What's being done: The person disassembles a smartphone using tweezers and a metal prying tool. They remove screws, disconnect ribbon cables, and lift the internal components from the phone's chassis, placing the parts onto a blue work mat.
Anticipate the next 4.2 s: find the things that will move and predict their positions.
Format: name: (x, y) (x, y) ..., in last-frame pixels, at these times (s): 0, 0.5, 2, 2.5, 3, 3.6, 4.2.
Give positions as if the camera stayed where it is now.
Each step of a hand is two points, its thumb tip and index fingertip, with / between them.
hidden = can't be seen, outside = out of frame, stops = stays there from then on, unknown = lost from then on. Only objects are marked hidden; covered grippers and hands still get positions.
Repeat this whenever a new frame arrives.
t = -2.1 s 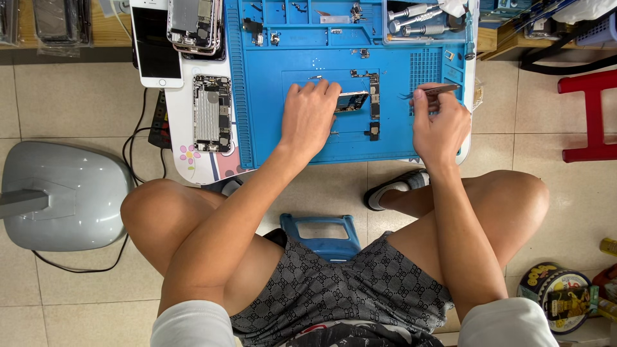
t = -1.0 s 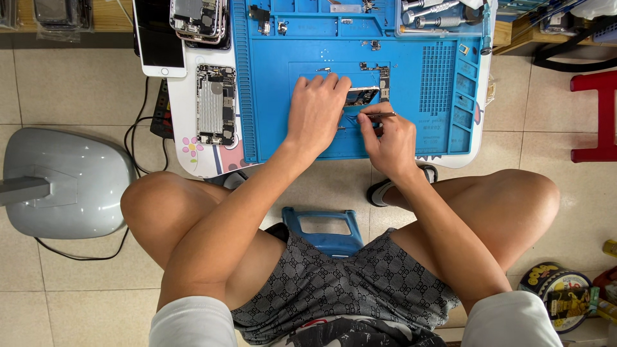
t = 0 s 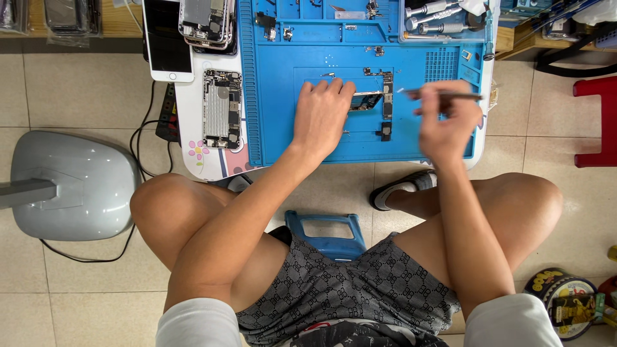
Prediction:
phone rear chassis: (360, 101) (359, 101) (358, 87) (360, 104) (366, 118) (369, 122) (368, 124)
curved metal tweezers: (442, 94) (470, 65) (457, 97) (428, 87) (392, 107) stops
black flex cable: hidden hidden (373, 62) (359, 71) (367, 87) (370, 91) (372, 93)
left hand: (339, 111)/(349, 91) (328, 104)/(342, 98) (348, 85)/(354, 83) (370, 96)/(365, 76) (361, 99)/(370, 76) (369, 117)/(377, 78) (369, 120)/(377, 81)
right hand: (425, 84)/(419, 89) (461, 56)/(456, 57) (447, 93)/(443, 89) (431, 102)/(427, 83) (397, 105)/(389, 104) (401, 108)/(386, 109) (400, 108)/(385, 109)

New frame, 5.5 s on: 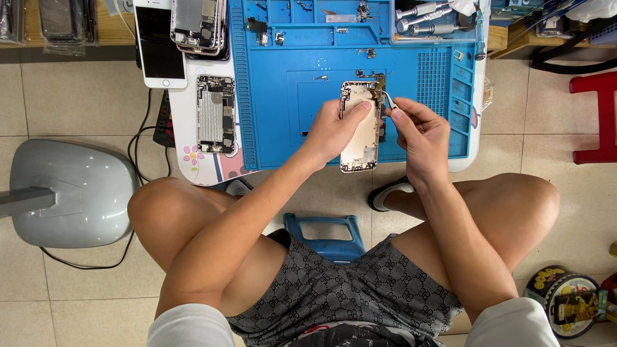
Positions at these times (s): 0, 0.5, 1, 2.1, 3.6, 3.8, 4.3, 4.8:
black flex cable: (377, 89) (374, 88) (376, 88) (370, 95) stops
left hand: (383, 100)/(366, 130) (370, 106)/(353, 131) (365, 109)/(347, 132) (368, 105)/(348, 129) (369, 106)/(349, 132) (367, 106)/(349, 131) (364, 107)/(347, 130) (364, 108)/(354, 129)

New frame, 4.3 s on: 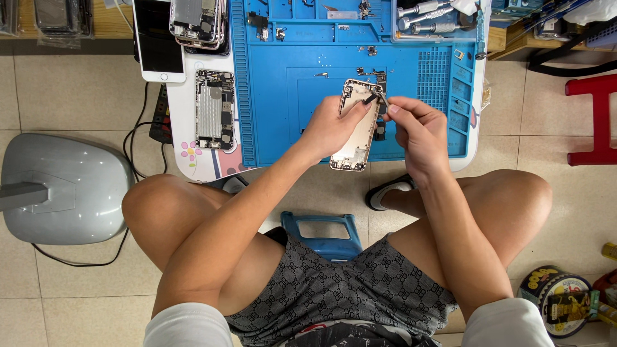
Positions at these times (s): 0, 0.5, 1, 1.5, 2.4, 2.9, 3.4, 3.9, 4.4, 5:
phone rear chassis: (355, 125) (356, 125) (355, 124) (356, 125) (358, 123) (356, 122) (349, 113) (293, 84) (202, 52) (180, 40)
curved metal tweezers: (392, 110) (399, 113) (397, 115) (395, 106) (398, 108) (399, 111) (410, 114) (383, 108) (295, 67) (291, 75)
black flex cable: (372, 96) (371, 96) (369, 93) (374, 94) (377, 96) (377, 98) (384, 101) (356, 97) (274, 62) (274, 70)
left hand: (366, 104)/(349, 128) (366, 106)/(355, 127) (366, 101)/(363, 120) (365, 104)/(364, 120) (363, 103)/(352, 126) (366, 101)/(352, 126) (364, 82)/(362, 98) (294, 58)/(286, 27) (193, 14)/outside outside
right hand: (390, 108)/(389, 100) (392, 104)/(388, 99) (388, 103)/(380, 102) (392, 105)/(394, 96) (393, 106)/(394, 97) (394, 106)/(394, 99) (402, 108)/(401, 109) (377, 105)/(374, 103) (286, 63)/(279, 63) (286, 78)/(278, 72)

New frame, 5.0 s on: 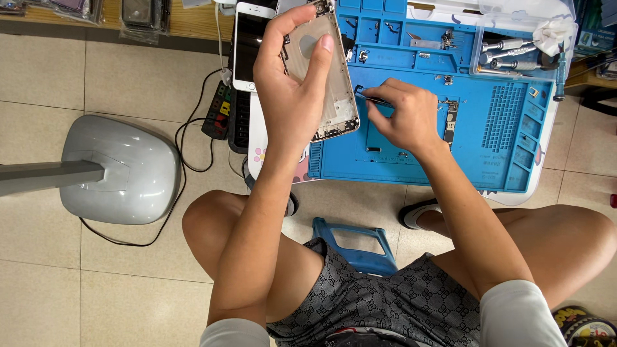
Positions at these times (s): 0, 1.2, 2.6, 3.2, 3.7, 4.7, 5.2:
phone rear chassis: (320, 71) (355, 72) (366, 93) (360, 87) (328, 72) (351, 82) (417, 122)
curved metal tweezers: (376, 98) (416, 92) (457, 111) (450, 113) (385, 90) (392, 76) (502, 100)
left hand: (322, 37)/(313, 12) (360, 37)/(353, 8) (378, 71)/(378, 46) (369, 64)/(367, 36) (331, 39)/(322, 10) (361, 56)/(355, 21) (435, 102)/(422, 57)
right hand: (371, 100)/(363, 94) (408, 89)/(406, 79) (466, 113)/(455, 108) (463, 112)/(448, 111) (387, 84)/(378, 84) (396, 73)/(388, 68) (502, 105)/(484, 97)

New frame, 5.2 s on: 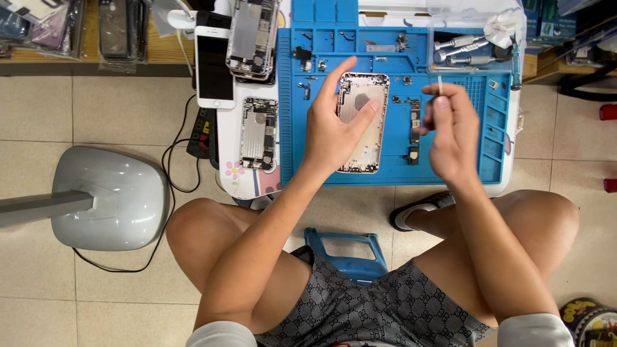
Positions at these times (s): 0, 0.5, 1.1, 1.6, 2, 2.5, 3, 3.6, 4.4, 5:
phone rear chassis: (361, 122) (378, 129) (374, 123) (373, 123) (372, 122) (371, 121) (373, 122) (372, 122) (366, 125) (366, 126)
curved metal tweezers: (441, 94) (434, 110) (416, 111) (410, 111) (409, 111) (410, 110) (411, 111) (410, 111) (403, 112) (402, 115)
left hand: (373, 102)/(356, 61) (390, 110)/(378, 82) (384, 108)/(372, 82) (383, 107)/(370, 80) (381, 106)/(369, 80) (380, 105)/(368, 78) (381, 104)/(369, 77) (379, 98)/(367, 79) (374, 103)/(361, 82) (373, 110)/(362, 83)
right hand: (440, 99)/(425, 94) (405, 115)/(404, 111) (414, 109)/(410, 104) (411, 109)/(406, 105) (411, 111)/(407, 106) (413, 111)/(409, 103) (412, 112)/(410, 105) (413, 109)/(410, 104) (407, 109)/(403, 105) (403, 112)/(399, 109)

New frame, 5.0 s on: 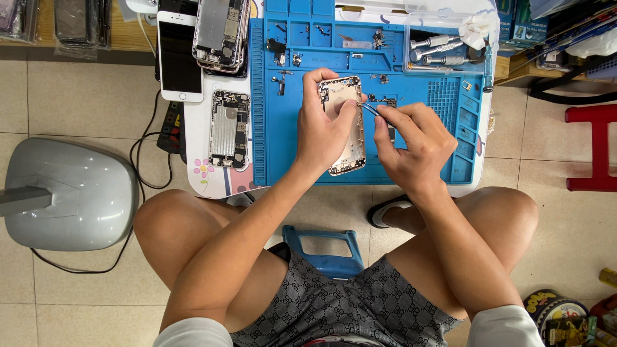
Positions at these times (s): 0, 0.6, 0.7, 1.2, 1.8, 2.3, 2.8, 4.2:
phone rear chassis: (342, 125) (336, 135) (338, 141) (359, 173) (360, 171) (360, 157) (356, 159) (357, 148)
curved metal tweezers: (379, 115) (404, 100) (401, 96) (336, 67) (332, 55) (399, 77) (434, 115) (390, 137)
left hand: (350, 109)/(338, 80) (346, 128)/(331, 89) (349, 133)/(336, 94) (371, 158)/(367, 132) (372, 160)/(369, 130) (364, 140)/(360, 114) (377, 131)/(374, 141) (364, 138)/(374, 128)
right hand: (380, 112)/(376, 108) (404, 95)/(399, 88) (398, 87)/(391, 81) (335, 64)/(334, 64) (331, 52)/(329, 51) (391, 72)/(391, 67) (433, 114)/(433, 107) (381, 130)/(377, 118)

